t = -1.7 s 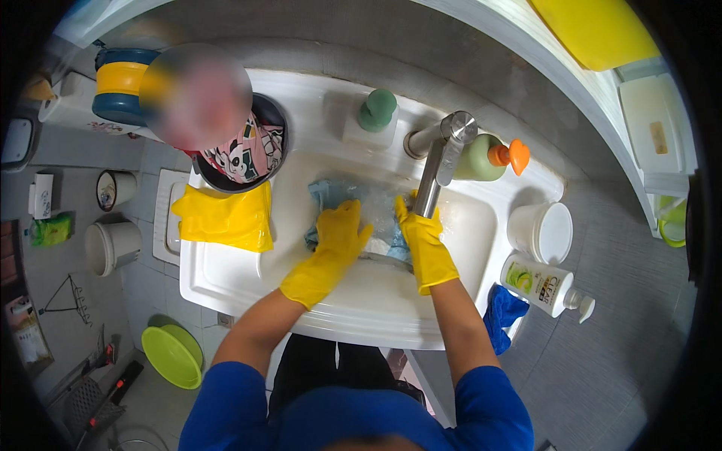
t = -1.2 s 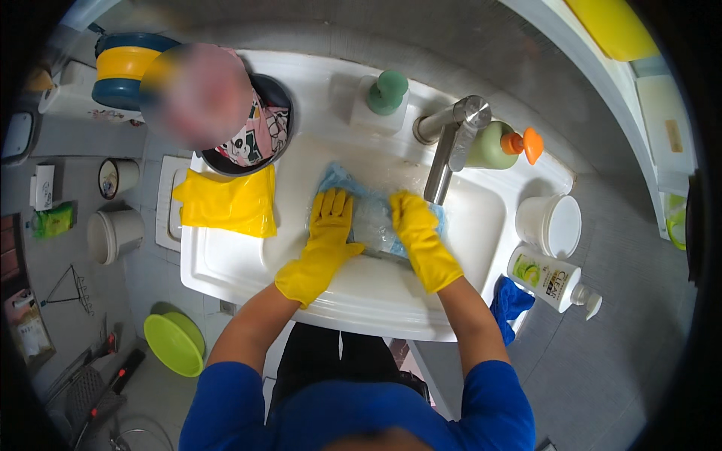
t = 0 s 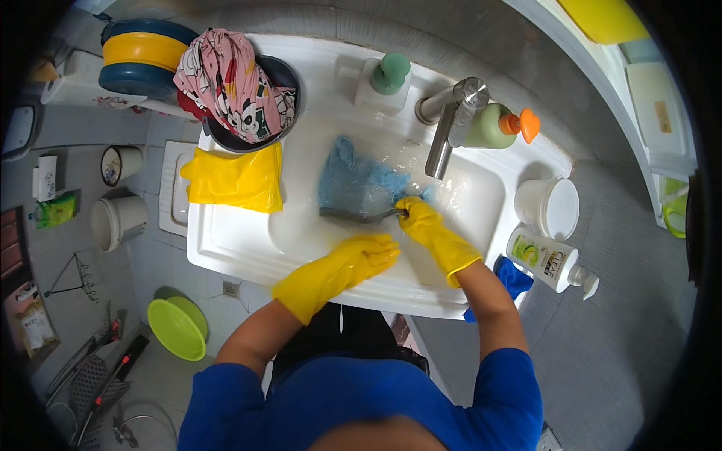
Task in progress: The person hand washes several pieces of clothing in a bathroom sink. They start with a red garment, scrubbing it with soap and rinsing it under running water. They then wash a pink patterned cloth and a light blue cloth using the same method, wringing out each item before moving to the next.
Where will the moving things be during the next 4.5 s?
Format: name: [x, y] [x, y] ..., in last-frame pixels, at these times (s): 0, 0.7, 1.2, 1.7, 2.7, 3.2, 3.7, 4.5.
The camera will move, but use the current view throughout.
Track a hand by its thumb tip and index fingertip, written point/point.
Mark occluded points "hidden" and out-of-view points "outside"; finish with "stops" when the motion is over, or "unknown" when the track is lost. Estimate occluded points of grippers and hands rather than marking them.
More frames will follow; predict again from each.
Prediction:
light blue cloth with gray band: [361, 186] [386, 202] [367, 206] [368, 224] [396, 264] [384, 270] [391, 281] [388, 253]
left hand: [382, 246]/[390, 247] [411, 214]/[408, 209] [405, 193]/[400, 192] [426, 219]/[420, 215] [446, 273]/[459, 245] [445, 279]/[439, 247] [449, 285]/[451, 256] [440, 267]/[440, 229]
right hand: [401, 217]/[399, 206] [383, 258]/[385, 250] [369, 276]/[366, 257] [465, 227]/[449, 215] [490, 223]/[467, 207] unknown

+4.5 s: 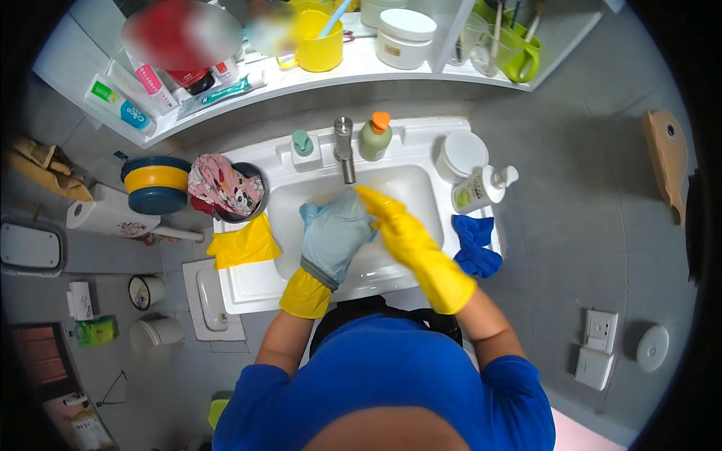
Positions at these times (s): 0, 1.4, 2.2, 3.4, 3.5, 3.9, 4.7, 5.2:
light blue cloth with gray band: [335, 237] [328, 244] [346, 219] [336, 220] [338, 225] [323, 233] [337, 232] [345, 218]
orange soap bar: hidden [347, 219] hidden hidden hidden hidden [664, 122] hidden
left hand: [371, 229]/[359, 208] [326, 211]/[337, 198] [340, 203]/[357, 196] [351, 197]/[358, 180] [342, 203]/[351, 195] [342, 218]/[339, 225] [343, 201]/[355, 203] [388, 213]/[387, 205]
right hand: [374, 224]/[358, 194] [340, 214]/[332, 203] [323, 251]/[306, 231] [371, 207]/[358, 200] [359, 218]/[351, 204] [341, 208]/[326, 205] [645, 110]/[650, 85] [408, 174]/[393, 172]

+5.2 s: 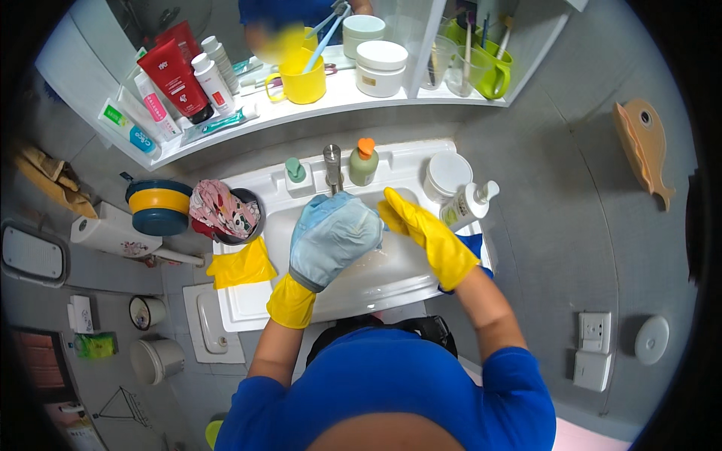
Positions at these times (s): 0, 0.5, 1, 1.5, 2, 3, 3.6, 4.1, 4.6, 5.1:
light blue cloth with gray band: [333, 237] [337, 242] [344, 261] [334, 255] [351, 266] [344, 237] [353, 246] [346, 253] [360, 264] [358, 257]
left hand: [373, 232]/[372, 225] [317, 273]/[316, 256] [346, 261]/[345, 244] [322, 239]/[340, 237] [328, 241]/[344, 239] [330, 226]/[345, 229] [346, 239]/[359, 243] [353, 238]/[366, 239] [363, 245]/[371, 242] [347, 241]/[358, 238]
right hand: [395, 196]/[382, 194] [361, 201]/[357, 203] [340, 237]/[345, 244] [341, 238]/[344, 239] [333, 244]/[341, 244] [349, 223]/[342, 225] [355, 226]/[346, 228] [344, 248]/[343, 247] [344, 243]/[348, 238] [344, 227]/[355, 232]

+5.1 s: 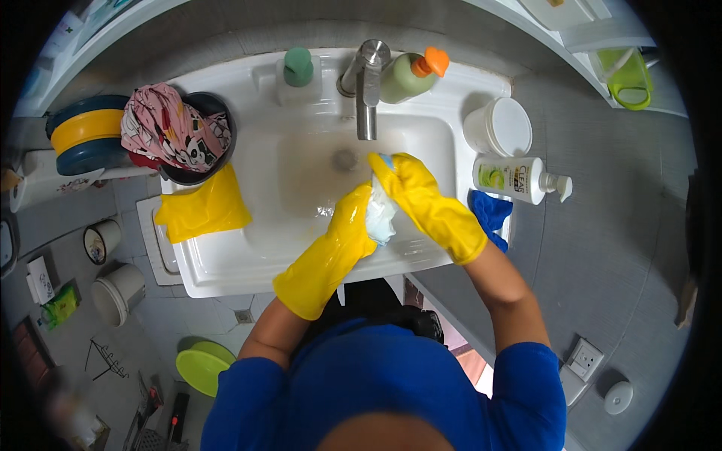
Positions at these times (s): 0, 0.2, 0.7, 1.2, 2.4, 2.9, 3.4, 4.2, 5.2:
light blue cloth with gray band: [381, 210] [389, 191] [386, 216] [377, 214] [386, 194] [371, 219] [350, 191] [351, 178] [346, 188]
left hand: [369, 183]/[384, 182] [372, 176]/[386, 175] [383, 189]/[400, 185] [364, 184]/[384, 190] [364, 168]/[378, 175] [357, 189]/[359, 196] [334, 166]/[331, 163] [354, 169]/[368, 166] [309, 172]/[304, 160]
right hand: [369, 165]/[380, 170] [413, 152]/[401, 170] [398, 187]/[382, 196] [380, 182]/[374, 182] [394, 156]/[392, 162] [383, 192]/[378, 196] [365, 168]/[364, 169] [331, 176]/[340, 175] [385, 199]/[383, 165]

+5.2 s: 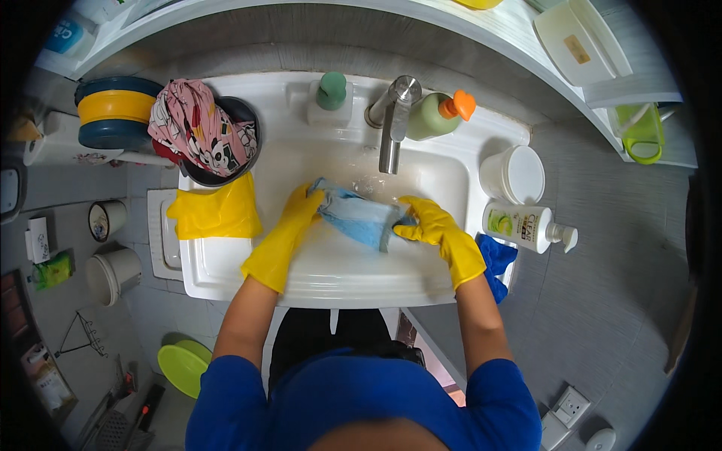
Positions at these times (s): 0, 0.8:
left hand: [326, 194]/[322, 182] [343, 190]/[359, 195]
right hand: [395, 232]/[398, 199] [345, 229]/[347, 198]

